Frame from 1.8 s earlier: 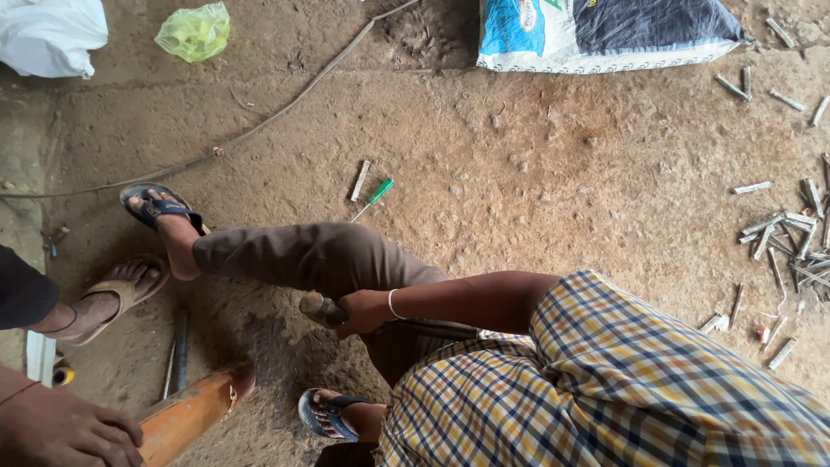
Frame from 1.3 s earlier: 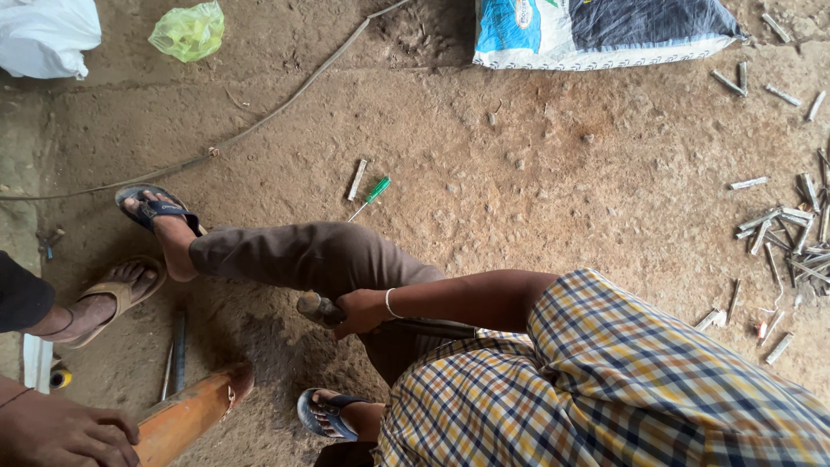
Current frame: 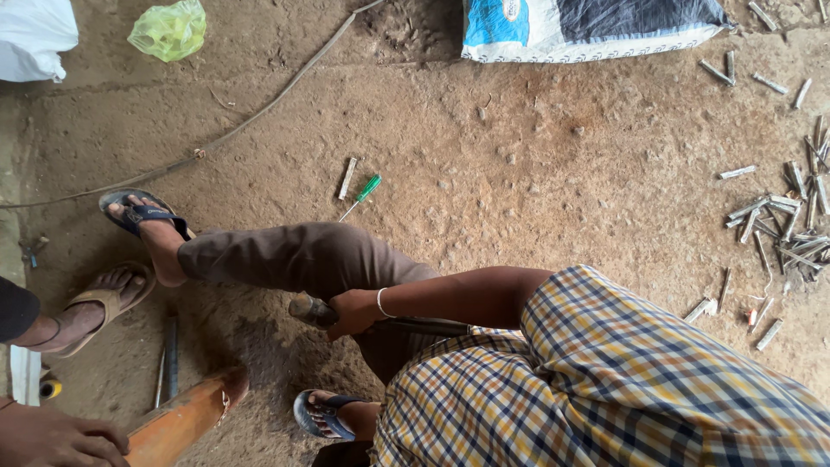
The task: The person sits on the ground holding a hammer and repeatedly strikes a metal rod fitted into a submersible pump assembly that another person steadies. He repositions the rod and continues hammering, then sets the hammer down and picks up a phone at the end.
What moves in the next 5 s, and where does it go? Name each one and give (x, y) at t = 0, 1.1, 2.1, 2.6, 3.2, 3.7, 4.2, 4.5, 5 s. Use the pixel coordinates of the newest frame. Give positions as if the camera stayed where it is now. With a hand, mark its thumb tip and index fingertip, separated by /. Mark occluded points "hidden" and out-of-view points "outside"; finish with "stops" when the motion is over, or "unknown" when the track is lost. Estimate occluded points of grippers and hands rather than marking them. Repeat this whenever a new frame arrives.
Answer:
hammer with a dark metal handle: (316, 313) (320, 310) (313, 290) (314, 290) (316, 290) (317, 290) (181, 188) (117, 310) (384, 165)
steel chisel rod: hidden hidden (106, 301) outside (3, 339) (17, 338) (36, 343) hidden hidden
right hand: (328, 340)/(342, 330) (331, 338)/(338, 321) (327, 304)/(338, 296) (329, 304)/(341, 298) (332, 305)/(344, 296) (333, 304)/(343, 297) (141, 163)/(153, 190) (123, 302)/(106, 291) (321, 112)/(343, 124)

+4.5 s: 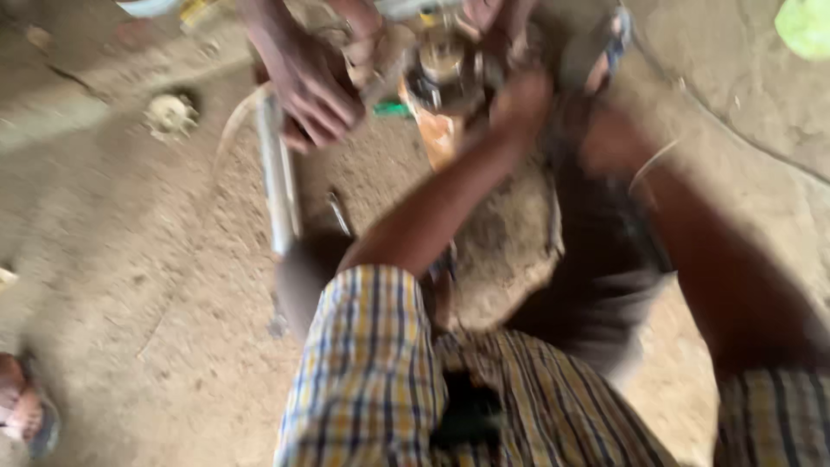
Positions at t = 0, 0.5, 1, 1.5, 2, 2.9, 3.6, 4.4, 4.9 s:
hammer with a dark metal handle: (577, 91) (751, 310) (631, 281) (597, 276) (596, 267) (595, 265) (571, 273) (731, 354) (623, 249)
steel chisel rod: hidden hidden hidden (491, 280) (512, 286) (510, 125) (498, 123) (509, 121) (498, 138)
left hand: (542, 95)/(535, 89) (519, 254)/(515, 254) (467, 302)/(456, 310) (495, 304)/(480, 312) (528, 299)/(515, 276) (508, 115)/(509, 129) (508, 144)/(493, 140) (513, 136)/(499, 137) (517, 172)/(516, 181)
right hand: (590, 96)/(595, 77) (823, 244)/(806, 267) (619, 290)/(619, 295) (589, 282)/(591, 288) (590, 278)/(593, 282) (587, 276)/(590, 282) (570, 258)/(555, 230) (596, 286)/(628, 264) (600, 252)/(609, 230)

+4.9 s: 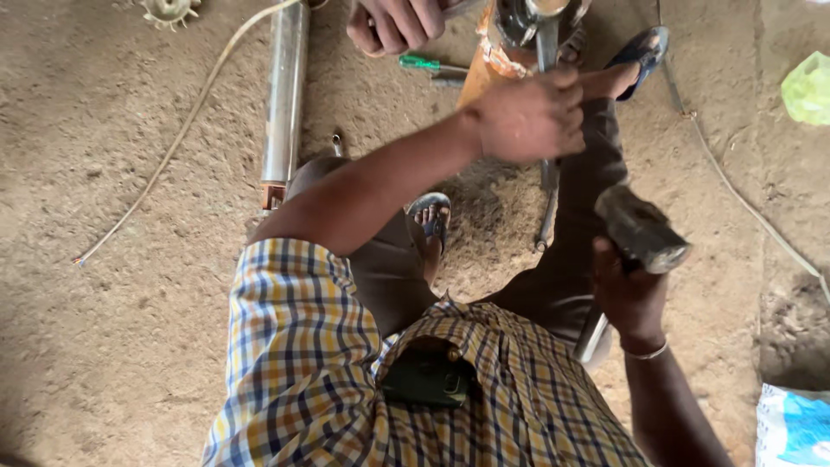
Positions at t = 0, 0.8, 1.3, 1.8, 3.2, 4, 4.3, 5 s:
hammer with a dark metal handle: (635, 241) (525, 217) (499, 230) stops
steel chisel rod: (547, 106) (527, 198) (562, 216) (553, 208) (540, 214) (543, 207) (553, 207) (589, 162)
left hand: (558, 145)/(551, 155) (518, 189)/(520, 177) (546, 43)/(543, 16) unknown
right hand: (603, 244)/(616, 225) (502, 218)/(524, 179) (545, 213)/(543, 226) (543, 203)/(537, 218) (534, 206)/(527, 223) (539, 207)/(524, 212) (544, 210)/(530, 209) (467, 225)/(480, 214)

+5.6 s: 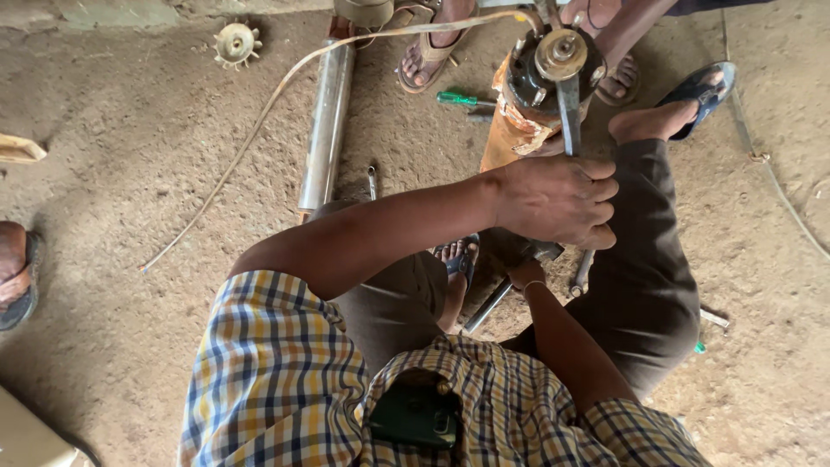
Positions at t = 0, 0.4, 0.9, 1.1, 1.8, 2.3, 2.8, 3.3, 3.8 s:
hammer with a dark metal handle: (519, 274) (558, 259) (687, 304) (621, 272) (675, 295) (623, 327) (603, 328) (617, 304) (716, 302)
steel chisel rod: (572, 156) (578, 148) (578, 134) (579, 132) (575, 136) (570, 140) (571, 144) (603, 133) (594, 130)
left hand: (583, 221)/(580, 217) (603, 209)/(575, 186) (580, 166)/(567, 160) (579, 165)/(567, 162) (571, 161)/(561, 158) (569, 169)/(556, 166) (571, 172)/(553, 168) (600, 157)/(586, 155) (605, 160)/(604, 149)
right hand: (497, 258)/(513, 260) (551, 225)/(546, 237) (653, 303)/(652, 280) (601, 280)/(612, 268) (642, 290)/(658, 281) (612, 335)/(648, 312) (582, 330)/(620, 302) (600, 318)/(619, 294) (660, 289)/(668, 295)

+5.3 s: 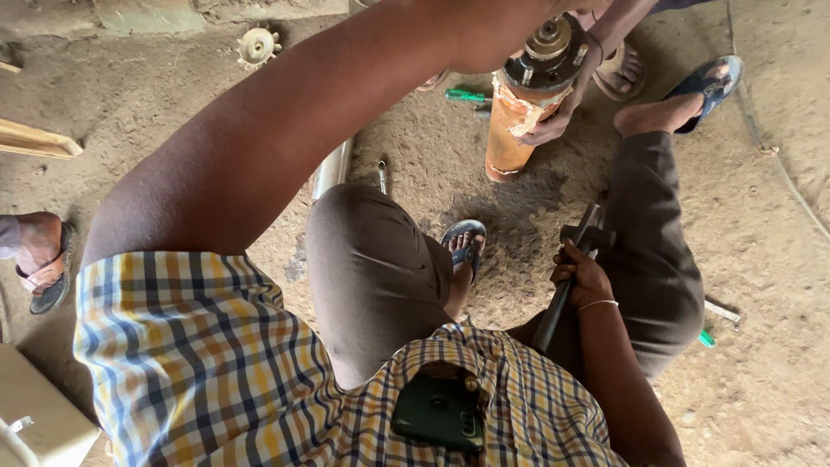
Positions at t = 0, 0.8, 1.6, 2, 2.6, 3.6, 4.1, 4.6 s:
hammer with a dark metal handle: (571, 272) (567, 273) (583, 264) (629, 238) (720, 237) (638, 269) (645, 325) (619, 273)
steel chisel rod: (581, 235) (575, 236) (592, 226) (620, 214) (628, 226) (567, 133) (569, 134) (560, 132)
left hand: (550, 28)/(585, 1) (535, 66)/(531, 23) unknown
right hand: (564, 232)/(563, 243) (560, 235)/(560, 246) (579, 231)/(577, 242) (598, 225)/(602, 233) (684, 261)/(667, 246) (608, 286)/(612, 278) (606, 324)/(615, 318) (595, 300)/(609, 286)

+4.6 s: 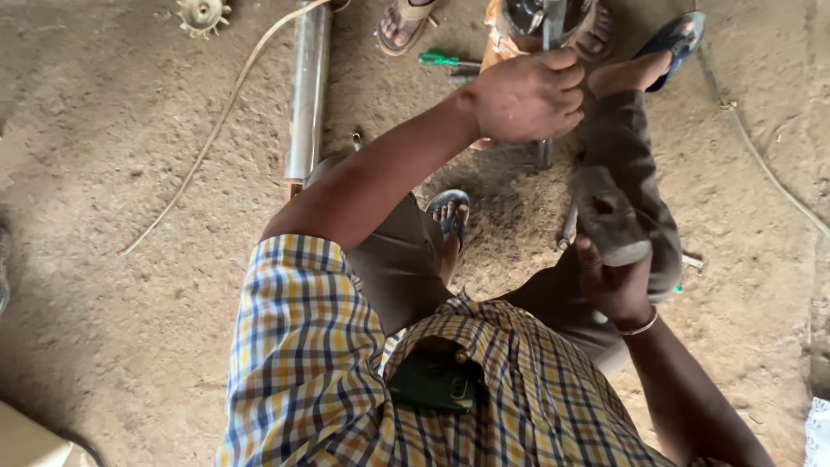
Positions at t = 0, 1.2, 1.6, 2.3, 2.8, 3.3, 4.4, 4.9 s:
hammer with a dark metal handle: (608, 223) (672, 285) (631, 251) (599, 227) (590, 214) (646, 240) (578, 240) (569, 239)
steel chisel rod: (549, 83) (553, 91) (546, 106) (550, 98) (552, 97) (548, 105) (550, 218) (542, 218)
left hand: (555, 93)/(545, 90) (577, 47)/(559, 70) (565, 54)/(553, 71) (546, 99)/(538, 91) (567, 105)/(575, 94) (563, 97)/(579, 87) outside unknown
right hand: (587, 251)/(598, 237) (627, 305)/(647, 274) (586, 251)/(597, 240) (570, 248)/(578, 238) (576, 248)/(583, 240) (610, 242)/(625, 247) (567, 225)/(567, 231) (553, 225)/(557, 231)

